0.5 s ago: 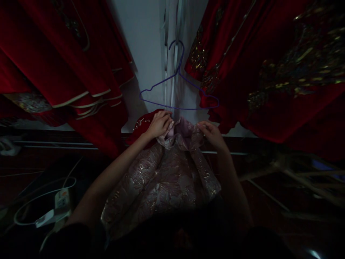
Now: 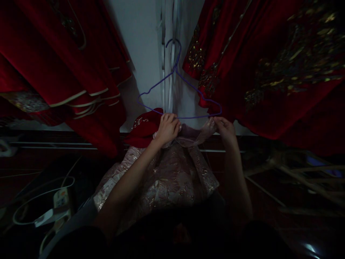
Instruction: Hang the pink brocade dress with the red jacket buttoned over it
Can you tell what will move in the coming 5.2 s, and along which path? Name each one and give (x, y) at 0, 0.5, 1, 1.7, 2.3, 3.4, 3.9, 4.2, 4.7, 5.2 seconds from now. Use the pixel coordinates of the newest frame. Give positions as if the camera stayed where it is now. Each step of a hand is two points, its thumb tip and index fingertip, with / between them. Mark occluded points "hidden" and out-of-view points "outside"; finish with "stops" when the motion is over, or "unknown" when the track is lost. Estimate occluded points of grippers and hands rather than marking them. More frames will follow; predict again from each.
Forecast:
red jacket: (144, 128) (139, 126) (137, 126) (138, 126) (141, 125) (139, 135) (139, 135) (139, 135) (139, 135) (142, 138)
pink brocade dress: (164, 174) (163, 174) (163, 175) (162, 175) (163, 174) (161, 168) stops
left hand: (178, 123)/(178, 123) (167, 127)/(167, 128) (164, 126)/(164, 128) (168, 127)/(168, 129) (173, 127)/(173, 129) (121, 102)/(121, 104) (122, 101)/(122, 103) (123, 97)/(122, 100) (134, 90)/(135, 91) (151, 124)/(149, 118)
right hand: (213, 118)/(213, 120) (216, 116)/(215, 118) (218, 116)/(217, 117) (213, 113)/(212, 115) (194, 99)/(191, 100) (205, 93)/(203, 95) (205, 92)/(203, 95) (205, 92)/(203, 95) (206, 91)/(202, 96) (203, 90)/(202, 98)

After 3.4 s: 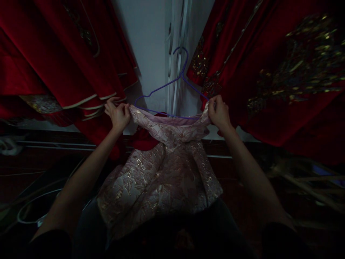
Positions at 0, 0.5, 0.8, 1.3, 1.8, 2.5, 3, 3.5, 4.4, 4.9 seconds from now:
red jacket: (143, 138) (143, 138) (143, 138) (143, 138) (147, 140) (143, 135) (142, 137) (143, 134) (155, 115) (157, 112)
left hand: (129, 105)/(129, 108) (130, 105)/(129, 106) (131, 101)/(130, 103) (142, 95)/(143, 96) (155, 127)/(154, 122) (139, 118)/(137, 117) (147, 124)/(145, 123) (150, 117)/(148, 114) (160, 85)/(159, 92) unknown
right hand: (210, 99)/(208, 101) (210, 99)/(208, 101) (210, 99)/(208, 101) (212, 98)/(207, 102) (208, 97)/(207, 104) (209, 97)/(207, 103) (208, 97)/(206, 103) (208, 97)/(206, 102) (190, 101)/(194, 104) (180, 106)/(176, 108)

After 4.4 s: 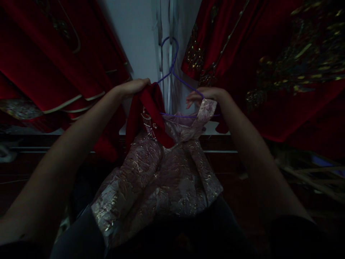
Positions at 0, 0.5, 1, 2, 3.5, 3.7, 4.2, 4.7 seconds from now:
red jacket: (146, 115) (148, 112) (150, 108) (157, 110) (159, 98) (161, 100) (159, 100) (158, 102)
pink brocade dress: (164, 174) (151, 176) stops
right hand: (184, 98)/(189, 100) (173, 104)/(169, 106) (168, 101)/(169, 96) (231, 102)/(237, 99) (164, 114)/(167, 108) (166, 113)/(168, 111) (164, 112)/(166, 112) (167, 113)/(168, 113)

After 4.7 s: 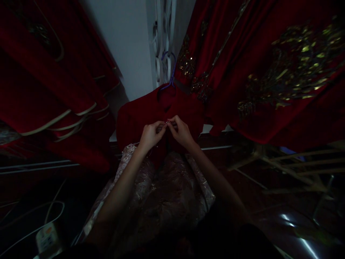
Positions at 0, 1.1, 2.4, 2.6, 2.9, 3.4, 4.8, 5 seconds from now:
red jacket: (162, 117) (159, 124) (160, 125) (160, 124) (159, 125) (158, 124) stops
left hand: (166, 128)/(167, 125) (168, 142)/(171, 143) (185, 137)/(184, 139) (172, 136)/(174, 136) (150, 137)/(150, 134) (143, 136)/(145, 133) (149, 136)/(150, 131) (148, 135)/(149, 132)
right hand: (169, 124)/(169, 124) (183, 144)/(184, 146) (185, 140)/(184, 132) (185, 138)/(184, 134) (169, 142)/(170, 137) (162, 138)/(164, 135) (157, 136)/(157, 133) (156, 134)/(155, 132)

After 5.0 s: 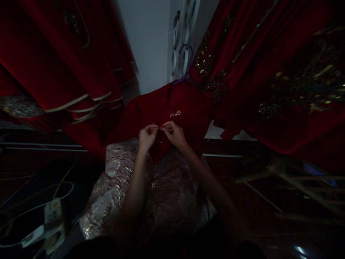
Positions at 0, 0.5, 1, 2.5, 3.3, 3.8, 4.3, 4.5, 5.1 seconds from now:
left hand: (156, 129)/(158, 126) (158, 130)/(157, 127) (160, 130)/(159, 126) (161, 150)/(161, 139) (168, 150)/(163, 139) (166, 149)/(164, 144) (160, 148)/(160, 145) (157, 145)/(157, 144) (157, 143)/(158, 145)
right hand: (164, 129)/(164, 127) (163, 128)/(162, 127) (163, 129)/(162, 127) (178, 147)/(178, 139) (173, 152)/(172, 142) (173, 150)/(175, 143) (173, 149)/(174, 146) (172, 147)/(174, 146) (163, 143)/(165, 142)

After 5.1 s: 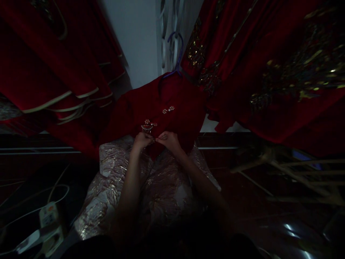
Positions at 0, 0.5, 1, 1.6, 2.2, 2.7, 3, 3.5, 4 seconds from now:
left hand: (152, 140)/(153, 141) (154, 139)/(154, 141) (156, 140)/(155, 139) (156, 143)/(157, 139) (158, 138)/(156, 138) (156, 138)/(156, 137) (159, 140)/(157, 138) (158, 138)/(155, 139) (160, 136)/(156, 132)
right hand: (157, 139)/(160, 138) (157, 138)/(157, 138) (157, 137)/(156, 136) (168, 142)/(165, 139) (164, 146)/(161, 143) (171, 138)/(169, 135) (173, 137)/(171, 134) stops

